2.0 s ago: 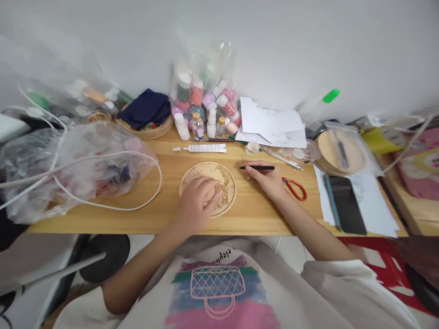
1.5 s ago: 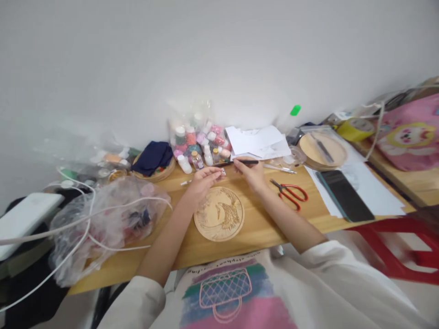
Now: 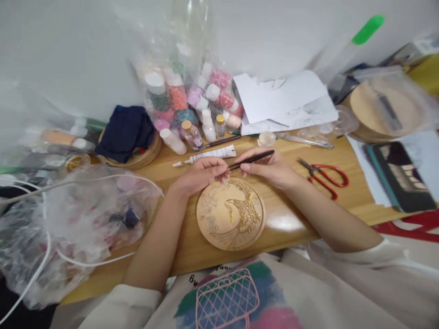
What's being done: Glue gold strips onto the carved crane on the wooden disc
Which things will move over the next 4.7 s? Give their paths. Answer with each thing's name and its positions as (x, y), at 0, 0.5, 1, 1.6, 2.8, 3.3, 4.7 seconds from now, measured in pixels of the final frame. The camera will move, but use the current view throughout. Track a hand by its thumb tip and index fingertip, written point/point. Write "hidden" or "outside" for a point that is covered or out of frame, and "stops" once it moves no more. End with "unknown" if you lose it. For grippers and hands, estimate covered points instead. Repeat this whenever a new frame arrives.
black tweezers: (252, 159) (251, 162) (264, 148) (270, 144) (251, 162) (251, 171) (251, 171)
right hand: (239, 169)/(236, 162) (235, 171)/(234, 165) (247, 151)/(249, 151) (253, 144)/(256, 146) (253, 165)/(243, 157) (264, 157)/(260, 155) (269, 157)/(264, 159)

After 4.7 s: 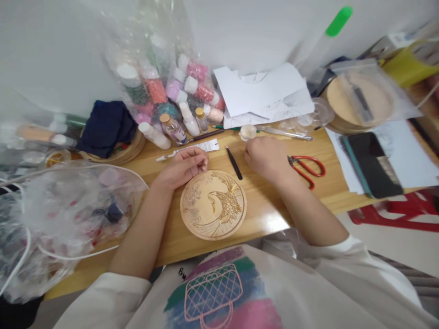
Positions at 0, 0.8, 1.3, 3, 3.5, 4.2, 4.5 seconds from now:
thin gold strip: hidden hidden hidden hidden (259, 242) (245, 204) (244, 202)

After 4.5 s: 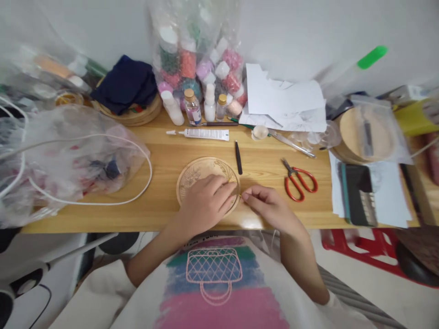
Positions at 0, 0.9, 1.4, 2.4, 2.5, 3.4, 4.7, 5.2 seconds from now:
thin gold strip: (239, 193) (236, 184) stops
left hand: (234, 194)/(235, 189) (228, 189)/(227, 192) (234, 186)/(230, 190) (233, 184)/(232, 190) (233, 184)/(231, 190) (224, 187)/(225, 192) (230, 183)/(228, 189) (229, 183)/(229, 188)
right hand: (242, 195)/(243, 204) (244, 187)/(240, 188) (242, 186)/(238, 186) stops

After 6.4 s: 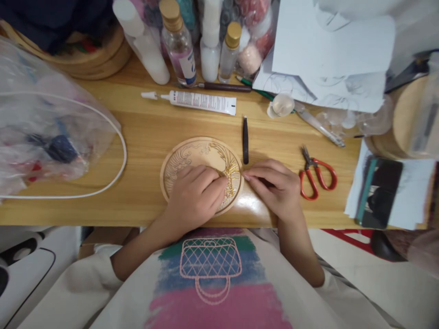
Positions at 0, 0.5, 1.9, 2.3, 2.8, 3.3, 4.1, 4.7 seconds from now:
thin gold strip: (237, 174) (237, 174) (242, 174) (242, 174) (242, 175) (242, 174) (243, 183) (242, 188)
left hand: (224, 182)/(224, 186) (223, 181)/(224, 187) (236, 176)/(235, 179) (235, 174)/(233, 181) (238, 175)/(236, 184) (238, 178)/(236, 184) (238, 185)/(235, 186) (222, 199)/(223, 191)
right hand: (247, 176)/(241, 177) (247, 176)/(240, 178) (247, 178)/(243, 179) (247, 177)/(243, 179) (246, 178)/(241, 178) (247, 181)/(240, 180) (249, 186)/(244, 186) (250, 189)/(247, 191)

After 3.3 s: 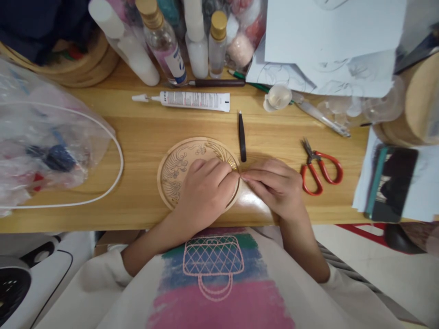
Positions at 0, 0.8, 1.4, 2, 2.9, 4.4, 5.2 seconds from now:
thin gold strip: (239, 173) (240, 182) (239, 187) (234, 173) (234, 171) (241, 178) (249, 199)
left hand: (235, 178)/(234, 183) (234, 185)/(232, 185) (219, 200)/(220, 192) (218, 192)/(223, 182) (216, 192)/(223, 181) (238, 178)/(235, 182) (227, 195)/(233, 198)
right hand: (245, 180)/(237, 179) (246, 185)/(241, 186) (247, 188)/(244, 191) (243, 176)/(239, 177) (243, 175)/(237, 175) (245, 181)/(240, 183) (310, 179)/(314, 177)

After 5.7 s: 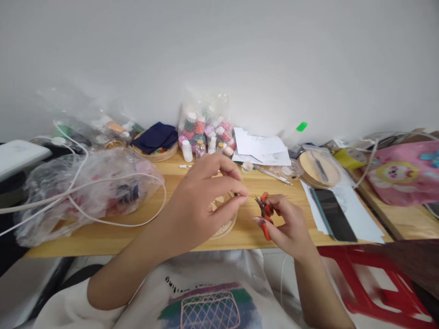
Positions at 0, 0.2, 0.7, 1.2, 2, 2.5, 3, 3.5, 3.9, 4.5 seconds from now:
red-handled scissors: (265, 210) (265, 213) (265, 214) (260, 211) (265, 198) (262, 194) (264, 193) (274, 196) stops
white glue tube: (187, 166) (187, 166) (187, 166) (187, 166) (187, 166) (187, 166) (187, 166) (187, 166) (187, 166) (200, 164)
thin gold strip: (250, 195) (252, 199) (251, 204) (243, 196) hidden hidden hidden hidden hidden hidden
left hand: (242, 191)/(246, 198) (243, 196)/(248, 205) (243, 199)/(248, 208) (238, 194)/(241, 198) (249, 180)/(248, 175) unknown
right hand: (255, 213)/(264, 212) (254, 217)/(264, 214) (255, 217)/(262, 211) (252, 214)/(256, 209) (255, 194)/(262, 201) (252, 192)/(260, 198) (253, 188)/(261, 198) (274, 197)/(280, 204) (254, 182)/(257, 189) (224, 169)/(212, 166)

